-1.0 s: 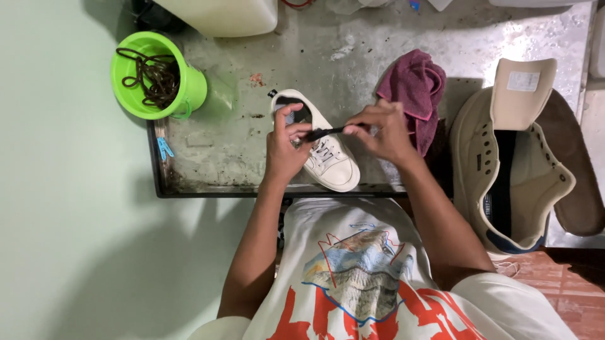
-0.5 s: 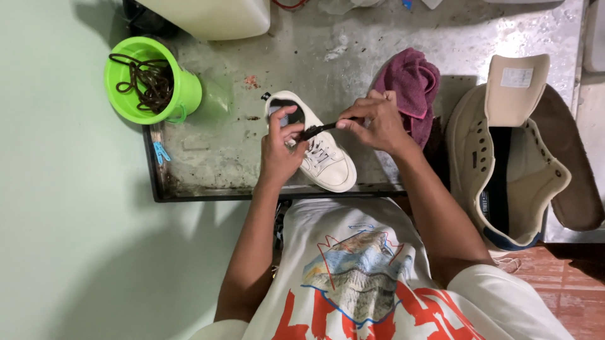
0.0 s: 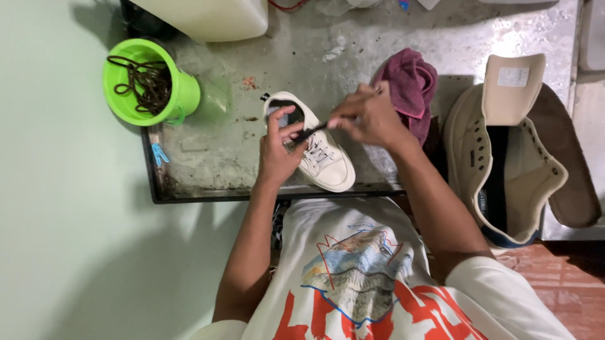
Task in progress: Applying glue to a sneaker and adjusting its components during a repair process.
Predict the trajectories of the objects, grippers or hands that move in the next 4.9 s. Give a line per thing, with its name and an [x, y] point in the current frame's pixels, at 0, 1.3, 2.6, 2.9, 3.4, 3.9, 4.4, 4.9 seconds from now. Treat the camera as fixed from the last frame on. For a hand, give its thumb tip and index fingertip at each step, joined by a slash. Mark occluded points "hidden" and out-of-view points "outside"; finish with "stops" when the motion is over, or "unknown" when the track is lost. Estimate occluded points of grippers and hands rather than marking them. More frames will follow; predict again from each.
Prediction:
white lace-up sneaker: [313, 147] [311, 148] [327, 142] [332, 146] [353, 141] [327, 129] [328, 120] [329, 120]
small black brush: [319, 128] [343, 110] [353, 102] [364, 106] [344, 137] [385, 112] [321, 134] [317, 131]
left hand: [310, 142]/[294, 108] [301, 138]/[298, 103] [290, 135]/[282, 111] [324, 121]/[318, 121] [321, 147]/[318, 150] [293, 142]/[293, 145] [310, 143]/[311, 148] [306, 141]/[305, 158]
right hand: [332, 123]/[336, 120] [328, 151]/[348, 138] [339, 139]/[357, 123] [347, 137]/[364, 125] [334, 174]/[356, 158] [362, 148]/[378, 137] [319, 149]/[332, 137] [320, 139]/[331, 136]

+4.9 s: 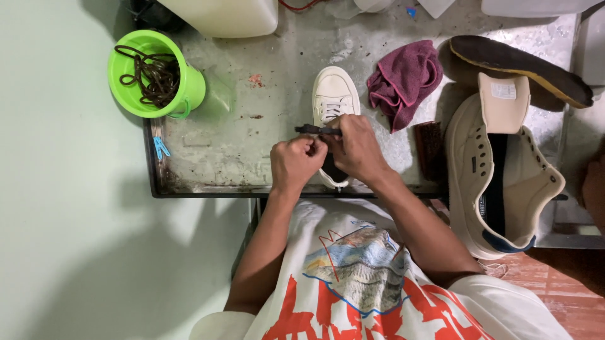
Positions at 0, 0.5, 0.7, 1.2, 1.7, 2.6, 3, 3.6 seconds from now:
small black brush: [322, 130] [366, 123] [353, 115] [375, 108] [489, 134] outside [520, 96] [343, 148]
left hand: [311, 140]/[310, 157] [310, 139]/[307, 151] [312, 140]/[309, 147] [312, 140]/[317, 144] [324, 141]/[323, 144] [319, 140]/[318, 136] [315, 135]/[319, 134] [319, 143]/[321, 132]
right hand: [325, 139]/[336, 136] [342, 150]/[362, 135] [337, 152]/[360, 134] [355, 145]/[374, 132] [489, 158]/[494, 133] outside unknown

